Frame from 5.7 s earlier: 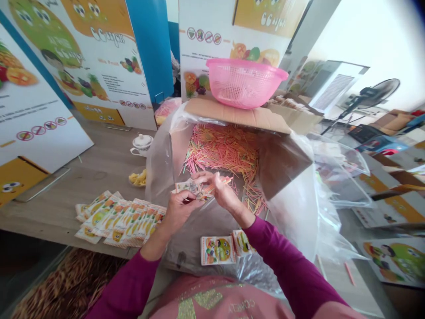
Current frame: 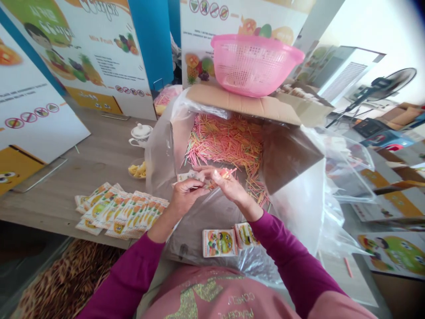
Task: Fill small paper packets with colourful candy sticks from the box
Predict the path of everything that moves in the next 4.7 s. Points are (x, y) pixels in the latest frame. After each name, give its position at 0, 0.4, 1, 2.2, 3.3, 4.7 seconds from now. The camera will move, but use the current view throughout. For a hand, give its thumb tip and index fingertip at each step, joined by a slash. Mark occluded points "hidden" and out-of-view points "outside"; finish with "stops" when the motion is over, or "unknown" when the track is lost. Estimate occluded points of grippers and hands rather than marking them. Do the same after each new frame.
bunch of filled paper packets: (120, 213) (120, 213) (120, 213) (119, 225) (126, 222) (126, 227)
small printed paper packet: (196, 181) (207, 176) (179, 226) hidden hidden hidden
left hand: (211, 189)/(205, 189) (216, 177)/(213, 175) (179, 228)/(186, 228) (91, 203)/(99, 202) (134, 215)/(125, 211) (134, 229)/(126, 216)
right hand: (213, 170)/(199, 180) (227, 158)/(208, 154) (189, 227)/(185, 211) (173, 231)/(170, 221) (168, 223)/(163, 215) (143, 228)/(156, 206)

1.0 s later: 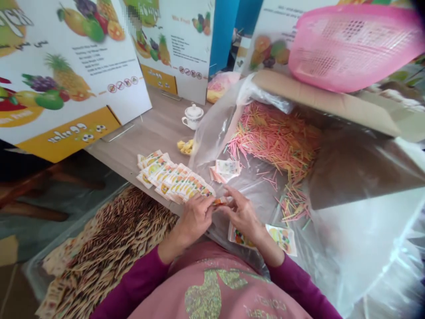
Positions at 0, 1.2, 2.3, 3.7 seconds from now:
bunch of filled paper packets: (174, 180) (166, 183) (171, 183) (173, 187)
left hand: (211, 205)/(218, 207) (149, 161)/(153, 162) (176, 181)/(168, 176) (174, 192)/(169, 180)
right hand: (221, 208)/(219, 193) (204, 206)/(202, 197) (200, 198)/(196, 189) (184, 194)/(194, 180)

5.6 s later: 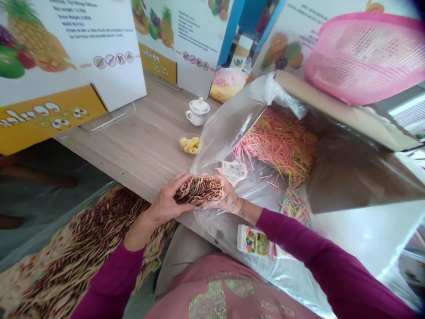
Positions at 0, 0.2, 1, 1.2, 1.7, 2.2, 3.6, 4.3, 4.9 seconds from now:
left hand: (197, 207)/(191, 177) (199, 213)/(181, 169) (207, 203)/(182, 169) (208, 207)/(180, 170) (206, 207)/(177, 171) (206, 206)/(178, 168) (204, 204)/(186, 173) (203, 205)/(193, 178) (204, 209)/(195, 182)

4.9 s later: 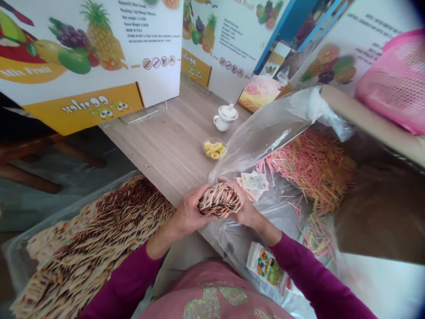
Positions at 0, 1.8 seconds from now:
bunch of filled paper packets: (219, 200) (194, 211)
left hand: (219, 217)/(215, 187) (193, 227)/(185, 197)

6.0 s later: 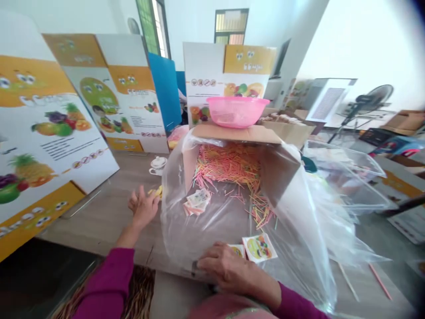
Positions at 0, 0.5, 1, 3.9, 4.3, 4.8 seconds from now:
handful of candy sticks: hidden hidden hidden (250, 163) (255, 158) (237, 197)
left hand: (156, 198)/(156, 193) (158, 187)/(160, 192) (155, 195)/(150, 191) unknown

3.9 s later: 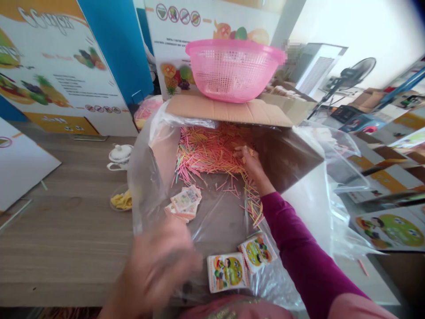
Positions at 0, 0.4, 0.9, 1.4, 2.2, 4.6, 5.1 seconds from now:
small printed paper packet: (186, 198) (190, 198) (191, 199) (191, 198) (194, 201) (121, 245) (121, 245)
handful of candy sticks: (247, 152) (254, 145) (233, 200) (226, 204) (228, 204) hidden hidden
right hand: (242, 144)/(234, 150) (245, 137)/(239, 140) (231, 190)/(216, 197) (216, 208)/(209, 211) (219, 205)/(210, 209) (237, 146)/(239, 147) (241, 136)/(239, 134)

